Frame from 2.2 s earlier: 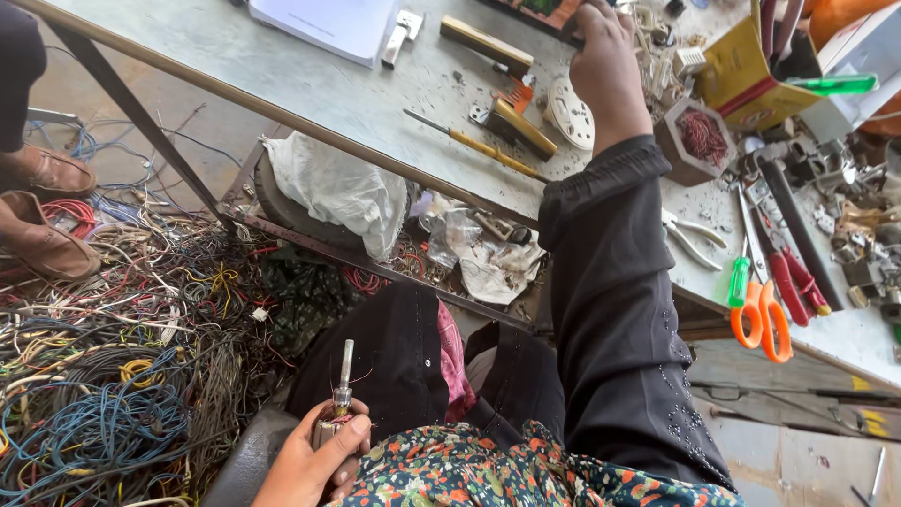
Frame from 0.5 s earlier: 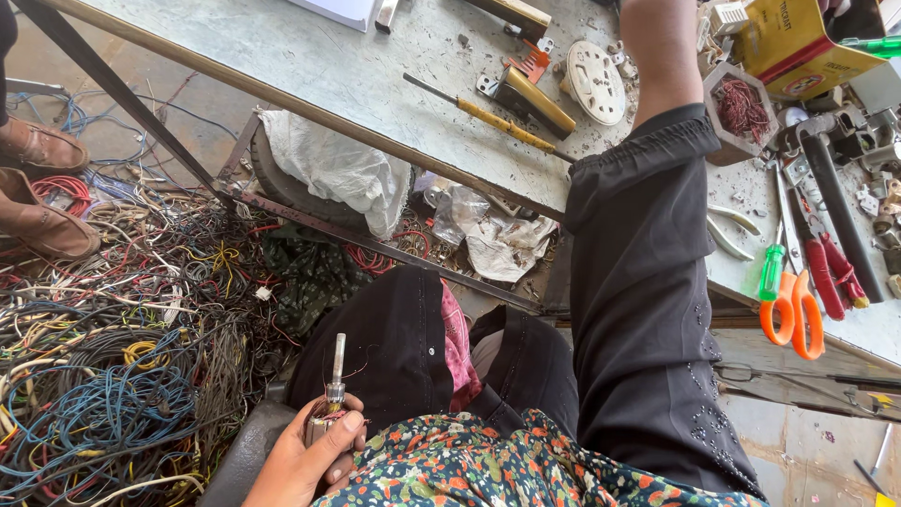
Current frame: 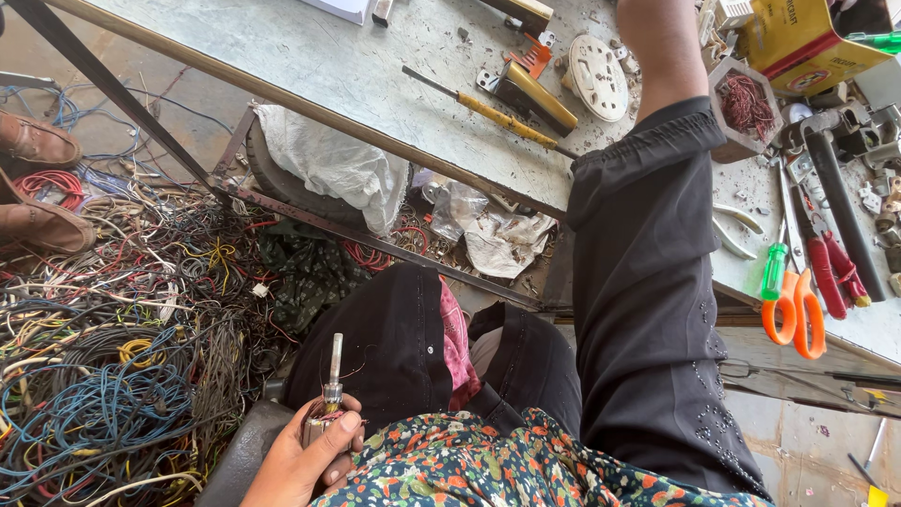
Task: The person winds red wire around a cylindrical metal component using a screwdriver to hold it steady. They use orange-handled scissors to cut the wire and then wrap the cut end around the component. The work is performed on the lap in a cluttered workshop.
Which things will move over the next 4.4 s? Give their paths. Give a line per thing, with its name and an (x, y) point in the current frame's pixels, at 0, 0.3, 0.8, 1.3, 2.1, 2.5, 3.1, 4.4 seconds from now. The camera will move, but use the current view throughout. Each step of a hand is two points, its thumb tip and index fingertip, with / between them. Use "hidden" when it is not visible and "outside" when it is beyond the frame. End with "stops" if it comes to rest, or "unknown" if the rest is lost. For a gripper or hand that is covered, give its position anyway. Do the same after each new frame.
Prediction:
metal motor armature with shaft: (328, 414) (332, 410) (340, 402) outside outside outside outside outside
left hand: (349, 416)/(356, 410) (353, 411)/(359, 403) (363, 419)/(368, 403) outside/(443, 478) outside outside outside outside

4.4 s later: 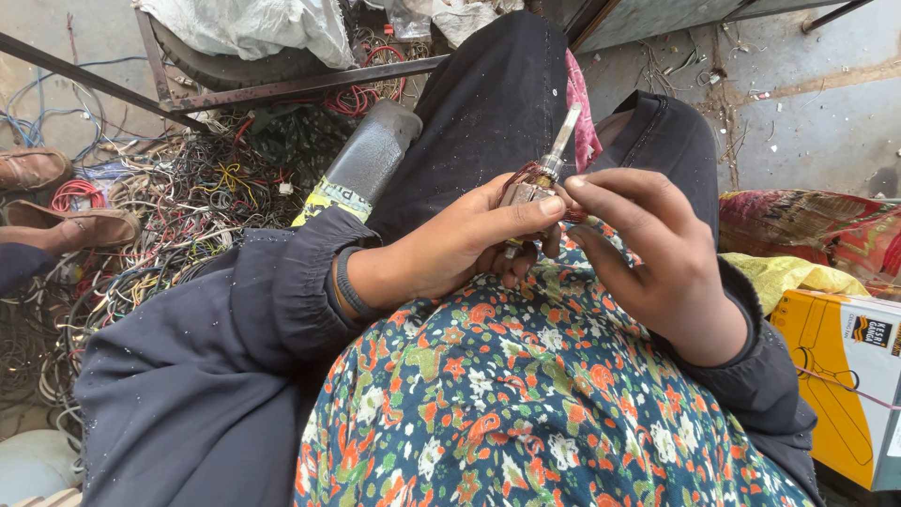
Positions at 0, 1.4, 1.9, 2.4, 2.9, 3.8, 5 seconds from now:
metal motor armature with shaft: (532, 197) (521, 181) (514, 181) (501, 155) (486, 146) (485, 158) (512, 133)
bundle of red copper wire: (560, 208) hidden hidden (498, 213) hidden hidden (507, 162)
left hand: (552, 201)/(567, 211) (552, 204)/(551, 187) (544, 195)/(538, 187) (529, 145)/(527, 156) (502, 125)/(508, 153) (526, 165)/(512, 161) (480, 131)/(511, 106)
right hand: (579, 228)/(576, 185) (552, 215)/(564, 208) (531, 219)/(550, 215) (514, 248)/(529, 239) (515, 246)/(531, 238) (498, 254)/(494, 235) (530, 208)/(525, 209)

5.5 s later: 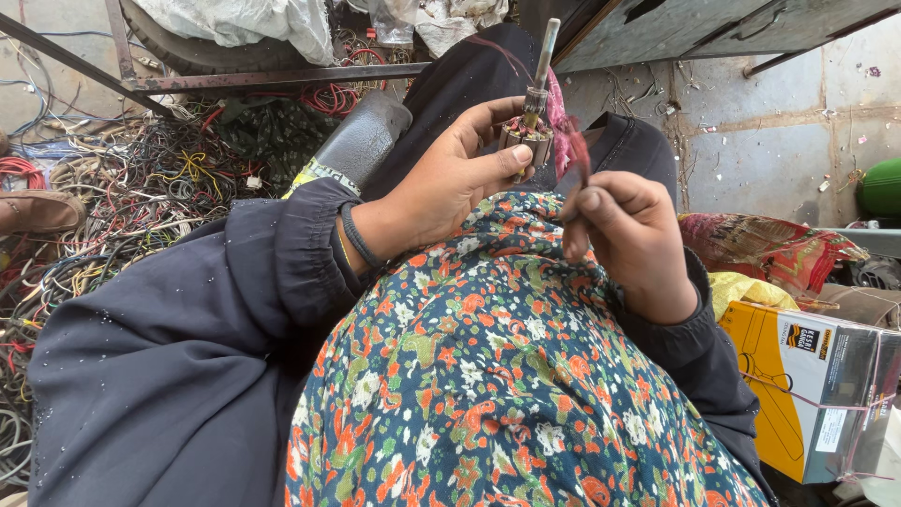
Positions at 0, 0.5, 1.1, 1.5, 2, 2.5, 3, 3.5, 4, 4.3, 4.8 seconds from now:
metal motor armature with shaft: (527, 138) (521, 149) (517, 163) (489, 167) (464, 199) (424, 212) (390, 216) (332, 187) (432, 209) (446, 199) (423, 150)
bundle of red copper wire: (579, 158) (623, 131) (650, 115) (617, 111) (565, 93) (495, 80) (490, 19) (454, 93) (466, 143) (474, 172) (494, 121)
left hand: (521, 152)/(530, 106) (513, 173)/(539, 126) (517, 195)/(545, 145) (514, 203)/(531, 156) (491, 207)/(492, 208) (451, 199)/(452, 220) (410, 195)/(420, 218) (357, 161)/(360, 151) (458, 214)/(466, 163) (472, 200)/(478, 152) (459, 145)/(465, 134)
right hand: (591, 192)/(570, 209) (649, 163)/(622, 194) (672, 163)/(641, 202) (643, 163)/(614, 203) (600, 130)/(579, 171) (535, 102)/(523, 141) (524, 42)/(515, 82) (485, 108)/(485, 138) (485, 182)/(490, 210) (497, 174)/(499, 202) (537, 137)/(521, 168)

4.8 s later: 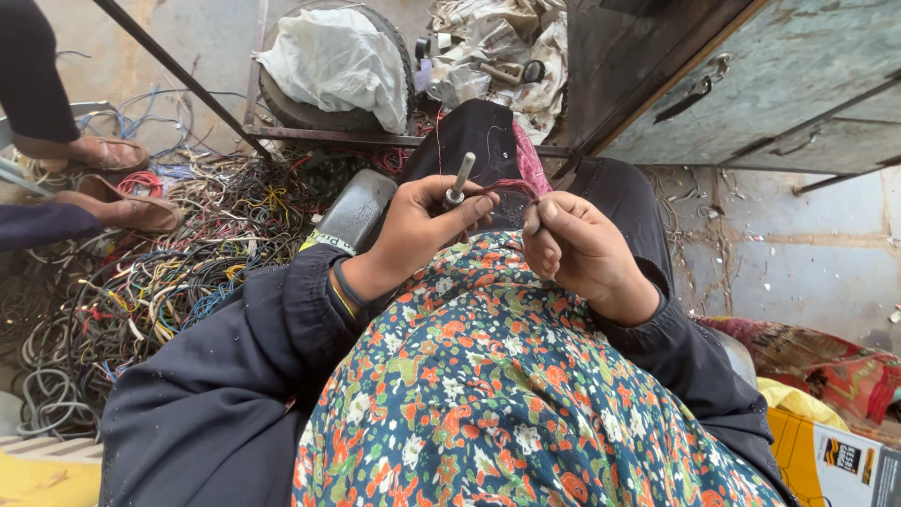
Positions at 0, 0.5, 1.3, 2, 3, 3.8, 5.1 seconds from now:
metal motor armature with shaft: (450, 208) (484, 234) (480, 234) (468, 248) (493, 268) (465, 212) (466, 221)
bundle of red copper wire: (512, 189) (533, 202) (548, 193) (538, 218) (526, 237) (507, 203) (518, 213)
left hand: (481, 206)/(488, 198) (511, 239)/(517, 236) (503, 227)/(520, 224) (495, 247)/(518, 231) (502, 265)/(523, 249) (499, 213)/(503, 204) (487, 223)/(519, 196)
right hand: (549, 205)/(534, 230) (568, 202)/(532, 200) (579, 200)/(552, 205) (567, 202)/(546, 222) (522, 221)/(508, 222) (510, 237)/(497, 226) (527, 224)/(509, 218)

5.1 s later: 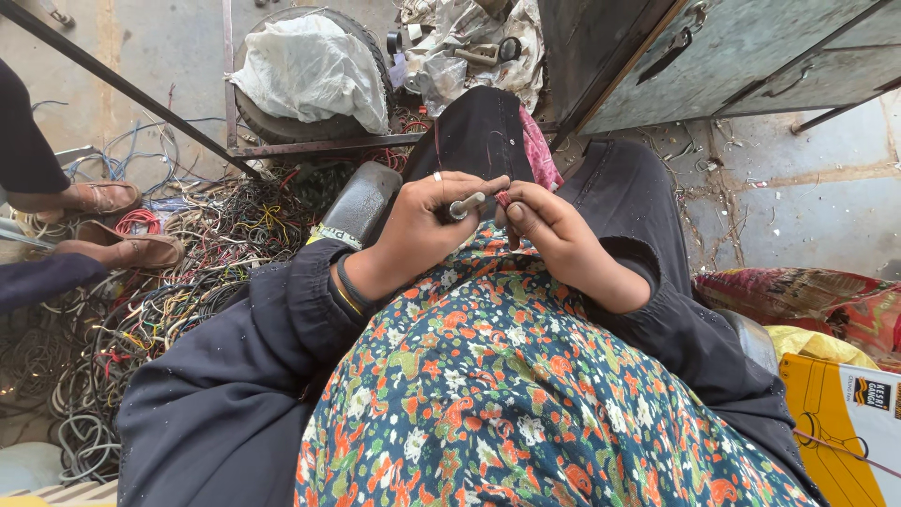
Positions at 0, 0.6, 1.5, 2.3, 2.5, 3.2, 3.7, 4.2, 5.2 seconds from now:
metal motor armature with shaft: (452, 213) (448, 212) (437, 212) (421, 227) (416, 235) (400, 242) (395, 229) (399, 222) (386, 162)
left hand: (474, 212)/(502, 181) (489, 218)/(495, 193) (475, 213)/(488, 193) (445, 202)/(454, 184) (436, 206)/(438, 180) (408, 208)/(406, 177) (403, 192)/(412, 181) (401, 182)/(424, 187) (406, 163)/(413, 136)
right hand: (514, 208)/(496, 205) (501, 221)/(496, 203) (494, 217)/(490, 204) (466, 214)/(451, 180) (458, 219)/(438, 188) (446, 215)/(406, 180) (474, 74)/(456, 59) outside outside

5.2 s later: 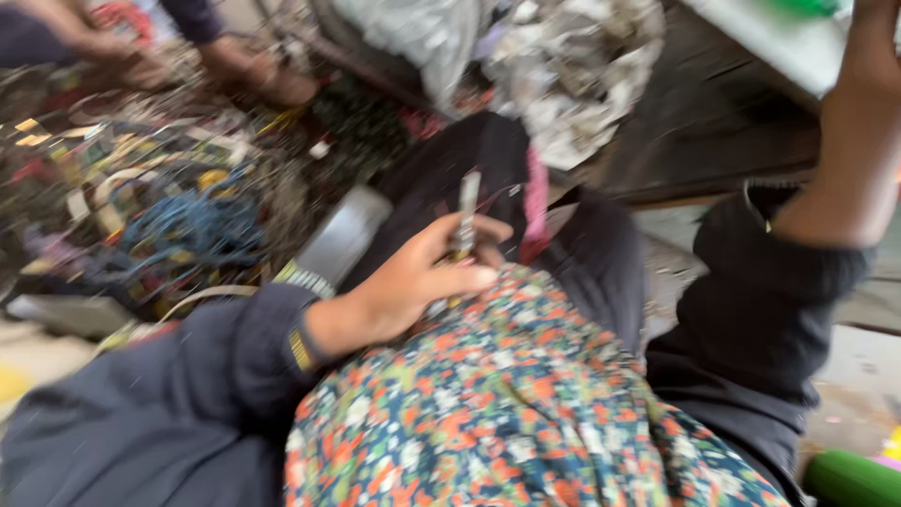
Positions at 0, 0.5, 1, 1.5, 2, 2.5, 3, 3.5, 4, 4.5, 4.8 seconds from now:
metal motor armature with shaft: (460, 256) (472, 350) (505, 399) (544, 423) (600, 448) (598, 438) (586, 397) (583, 375) (571, 375) (560, 368) (563, 376)
orange-handled scissors: hidden hidden hidden hidden hidden hidden hidden (893, 202) outside outside (894, 404)
left hand: (482, 278)/(498, 240) (484, 341)/(529, 309) (510, 433)/(562, 361) (540, 448)/(635, 411) (592, 477)/(630, 436) (588, 491)/(628, 433) (578, 414)/(610, 384) (583, 432)/(619, 363) (575, 431)/(617, 380) (572, 419)/(605, 369) (575, 424)/(606, 378)
right hand: (792, 34)/(795, 21) (560, 349)/(600, 275) (511, 407)/(543, 339) (606, 444)/(616, 438) (673, 501)/(684, 505) (782, 495)/(782, 467) (874, 277)/(894, 273) (892, 213)/outside (898, 223)/outside (889, 248)/outside (863, 406)/(868, 363)

